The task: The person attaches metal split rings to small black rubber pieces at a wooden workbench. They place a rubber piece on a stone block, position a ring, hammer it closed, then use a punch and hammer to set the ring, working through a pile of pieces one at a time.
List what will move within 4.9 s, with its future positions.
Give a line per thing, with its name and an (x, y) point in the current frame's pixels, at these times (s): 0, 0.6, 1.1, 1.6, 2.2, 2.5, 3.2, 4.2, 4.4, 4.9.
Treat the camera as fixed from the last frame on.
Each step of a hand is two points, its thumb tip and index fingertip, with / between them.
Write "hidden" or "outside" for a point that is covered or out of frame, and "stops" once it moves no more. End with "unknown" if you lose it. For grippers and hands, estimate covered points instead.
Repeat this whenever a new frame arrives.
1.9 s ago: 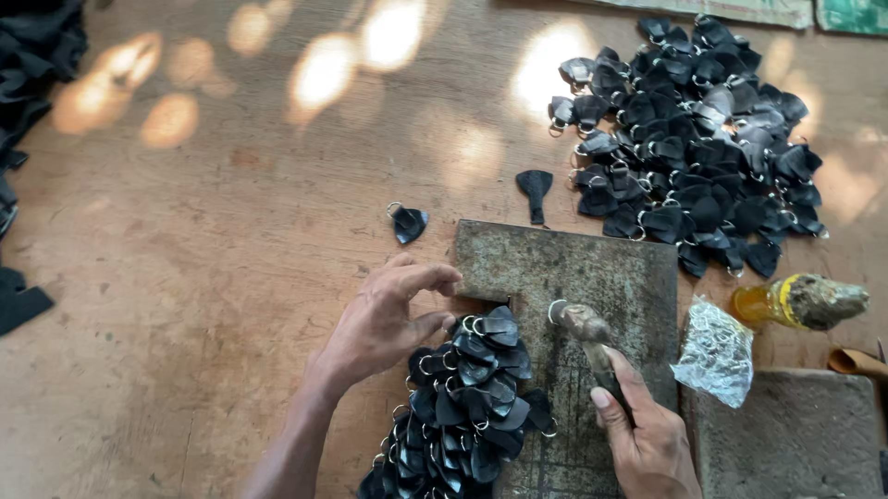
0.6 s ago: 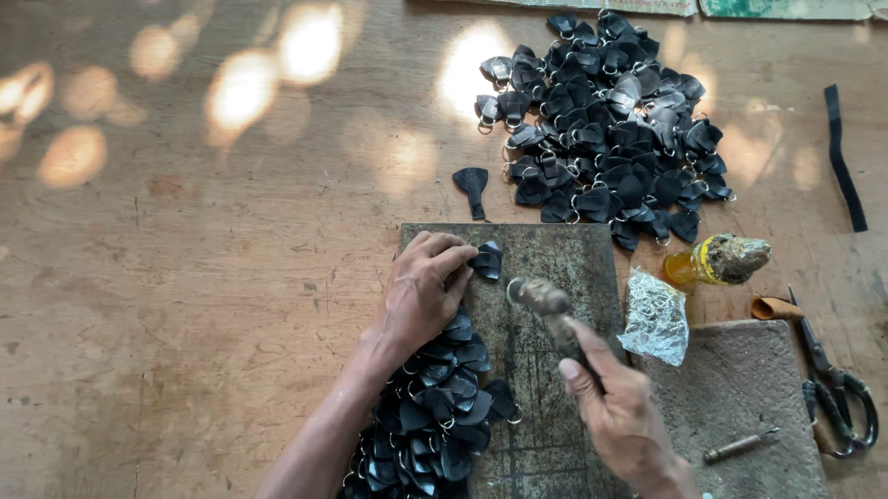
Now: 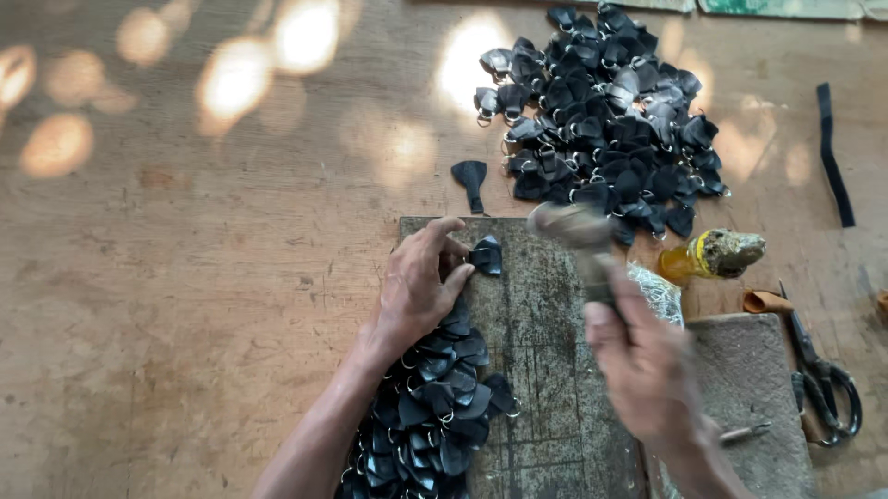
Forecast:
ball-peen hammer: (599, 287) (703, 302) (557, 326) (531, 359) (565, 391) stops
folded black rubber tab with ring: (486, 255) (486, 255) (455, 302) hidden hidden hidden hidden hidden hidden hidden
black rubber tab with narrow tail: (469, 179) (469, 179) (469, 179) (463, 181) (563, 272) (587, 284) (636, 311) (652, 293) (642, 291) (612, 316)
clear plastic bag of metal rings: (658, 295) (658, 295) (658, 295) (658, 295) (644, 311) (651, 309) (652, 306) (660, 312) (651, 326) (644, 326)
left hand: (468, 268)/(458, 223) (470, 269)/(455, 225) (438, 306)/(459, 287) (443, 199)/(443, 154) (543, 291)/(568, 283) (598, 348)/(591, 330) (615, 339)/(611, 335) (631, 332)/(620, 329) (626, 320)/(624, 317) (592, 328)/(614, 302)
right hand: (601, 318)/(600, 269) (663, 333)/(670, 283) (544, 352)/(555, 292) (514, 386)/(508, 333) (614, 352)/(626, 335) (634, 351)/(636, 341) (610, 403)/(613, 345) (620, 343)/(632, 324) (624, 342)/(629, 334) (644, 353)/(646, 346)

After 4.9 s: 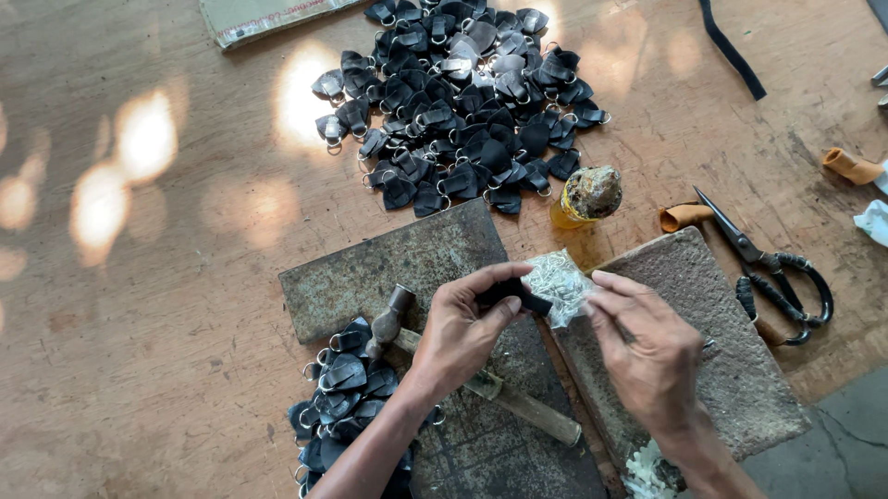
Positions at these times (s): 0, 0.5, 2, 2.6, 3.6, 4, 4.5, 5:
black rubber tab with narrow tail: (511, 292) (506, 317) (475, 317) (481, 322) (466, 307) stops
small metal D-ring: hidden (592, 322) (492, 319) (480, 326) (481, 317) (478, 312) (480, 312) (482, 298)
left hand: (518, 302)/(531, 269) (513, 333)/(506, 301) (470, 312)/(479, 303) (463, 320)/(459, 311) (506, 357)/(459, 312) (475, 336)/(459, 307) (464, 333)/(454, 310) (442, 313)/(445, 280)
right hand: (589, 303)/(589, 296) (619, 333)/(614, 327) (501, 338)/(497, 288) (505, 322)/(486, 293) (495, 316)/(490, 298) (496, 324)/(482, 289) (491, 325)/(477, 296) (482, 309)/(472, 295)

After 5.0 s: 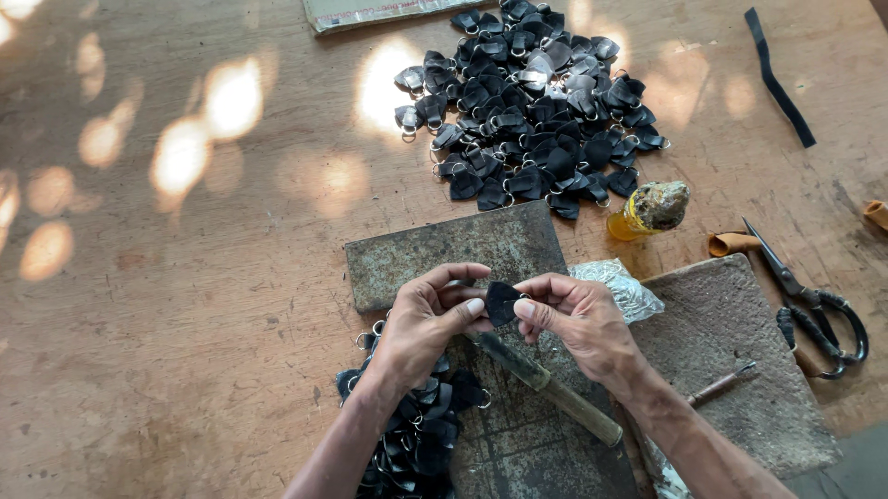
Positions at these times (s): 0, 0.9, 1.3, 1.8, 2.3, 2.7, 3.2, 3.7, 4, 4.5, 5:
ball-peen hammer: (529, 371) (529, 371) (529, 371) (529, 371) (529, 371) (529, 371) (529, 371) (529, 371) (529, 371) (529, 371) (523, 332)
black rubber tab with narrow tail: (502, 302) (506, 300) (501, 302) (484, 302) (483, 318) (504, 359) (473, 342) (481, 357) (482, 362) (418, 274) (413, 249)
small metal D-ring: (524, 298) (526, 294) (521, 296) (503, 297) (507, 315) (506, 326) (504, 338) hidden hidden hidden (406, 263)
left hand: (488, 305)/(492, 275) (483, 297)/(492, 280) (503, 312)/(501, 299) (487, 306)/(480, 295) (489, 328)/(484, 313) (495, 360)/(493, 346) (486, 368)/(485, 344) (477, 367)/(478, 353) (472, 369)/(477, 342) (406, 279)/(404, 273) (409, 275)/(393, 257)
right hand: (523, 309)/(512, 295) (520, 303)/(515, 295) (511, 306)/(507, 305) (508, 309)/(513, 308) (508, 335)/(497, 315) (511, 356)/(509, 353) (496, 355)/(488, 344) (492, 359)/(486, 347) (493, 364)/(492, 350) (496, 364)/(514, 301) (533, 355)/(535, 323)

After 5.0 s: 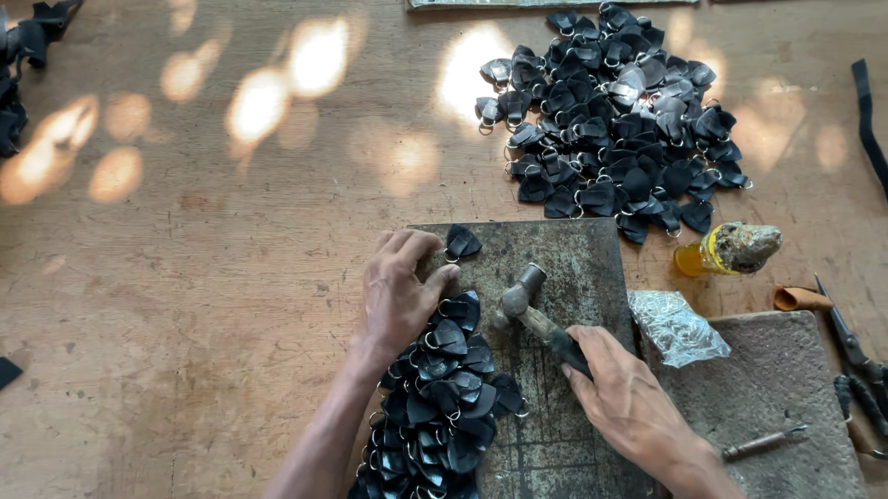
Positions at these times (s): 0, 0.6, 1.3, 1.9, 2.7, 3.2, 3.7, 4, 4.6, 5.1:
ball-peen hammer: (566, 349) (563, 309) (536, 295) (662, 278) (489, 288) (540, 267) (509, 265) (486, 278) (535, 301) (509, 310)
black rubber tab with narrow tail: (462, 243) (479, 245) (481, 252) (481, 254) (482, 257) (484, 250) (484, 245) (481, 250) (499, 262) (453, 260)
left hand: (453, 268)/(441, 247) (461, 265)/(467, 258) (465, 265)/(450, 244) (466, 264)/(445, 238) (467, 266)/(467, 257) (465, 268)/(468, 257) (467, 268)/(470, 258) (465, 265)/(461, 254) (475, 260)/(510, 246) (441, 270)/(442, 250)
right hand: (564, 373)/(569, 340) (605, 329)/(594, 278) (604, 306)/(593, 256) (685, 308)/(692, 262) (527, 295)/(534, 250) (608, 294)/(605, 236) (572, 282)/(574, 215) (531, 287)/(533, 246) (597, 321)/(594, 262) (541, 322)/(538, 275)

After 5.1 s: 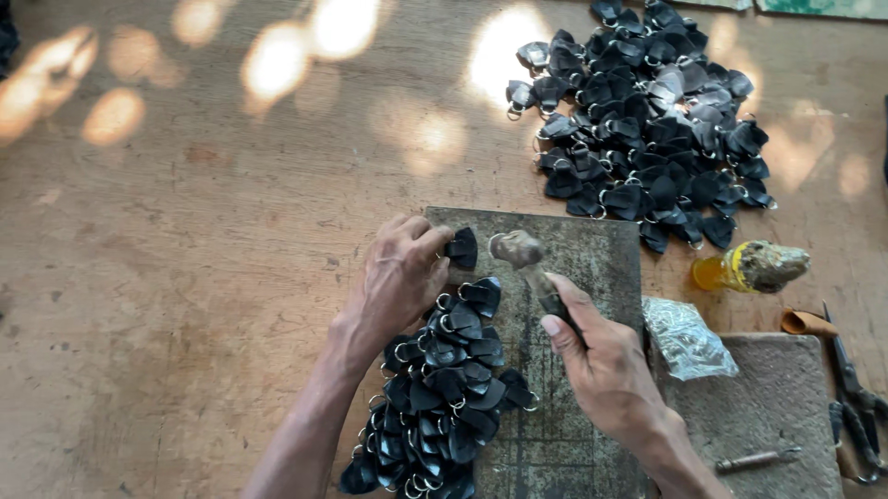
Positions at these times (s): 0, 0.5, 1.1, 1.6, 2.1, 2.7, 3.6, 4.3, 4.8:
ball-peen hammer: (558, 308) (510, 297) (537, 289) (489, 296) (497, 267) (541, 265) (583, 357) (617, 374) (617, 374)
small pile of ringed black rubber tabs: (441, 395) (441, 395) (441, 395) (441, 395) (441, 395) (441, 395) (441, 395) (437, 389) (385, 358)
left hand: (450, 257)/(452, 236) (423, 245)/(429, 233) (428, 240)/(413, 226) (430, 237)/(413, 224) (435, 236)/(411, 225) (428, 242)/(405, 228) (584, 194)/(582, 138) outside/(434, 417) (434, 464)/(401, 405)
right hand: (549, 321)/(550, 273) (511, 310)/(508, 264) (522, 302)/(516, 248) (506, 305)/(504, 250) (508, 277)/(496, 234) (532, 279)/(527, 229) (562, 370)/(575, 324) (467, 426)/(483, 325) (390, 369)/(400, 302)

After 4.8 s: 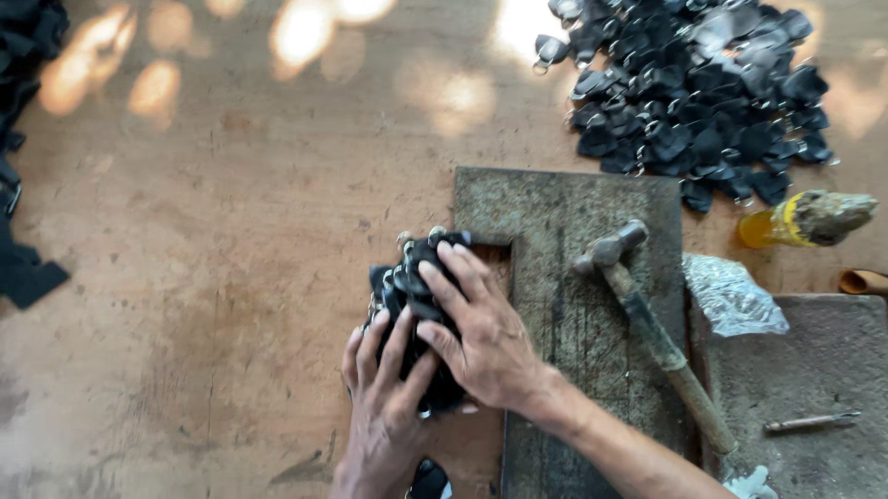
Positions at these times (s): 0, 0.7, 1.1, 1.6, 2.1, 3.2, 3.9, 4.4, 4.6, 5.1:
ball-peen hammer: (655, 330) (655, 330) (634, 322) (682, 350) (823, 402) (820, 388) (835, 409) (830, 397) (833, 394) (823, 403)
clear plastic bag of metal rings: (731, 295) (731, 295) (731, 295) (731, 295) (865, 301) (820, 257) stops
small pile of ringed black rubber tabs: (416, 319) (412, 321) (432, 289) stops
left hand: (465, 422)/(432, 366) (457, 488)/(419, 399) (458, 429)/(416, 371) (605, 372)/(632, 315) (790, 291)/(835, 282) (663, 366)/(651, 292) (631, 418)/(598, 389) (637, 434)/(606, 367) (638, 398)/(621, 343) (602, 406)/(620, 313)
right hand: (421, 327)/(430, 263) (430, 327)/(436, 259) (583, 355)/(619, 303) (632, 382)/(647, 340) (718, 431)/(771, 388) (738, 386)/(755, 393) (777, 415)/(801, 410) (776, 401)/(804, 385) (780, 404)/(809, 383) (766, 409)/(789, 400)

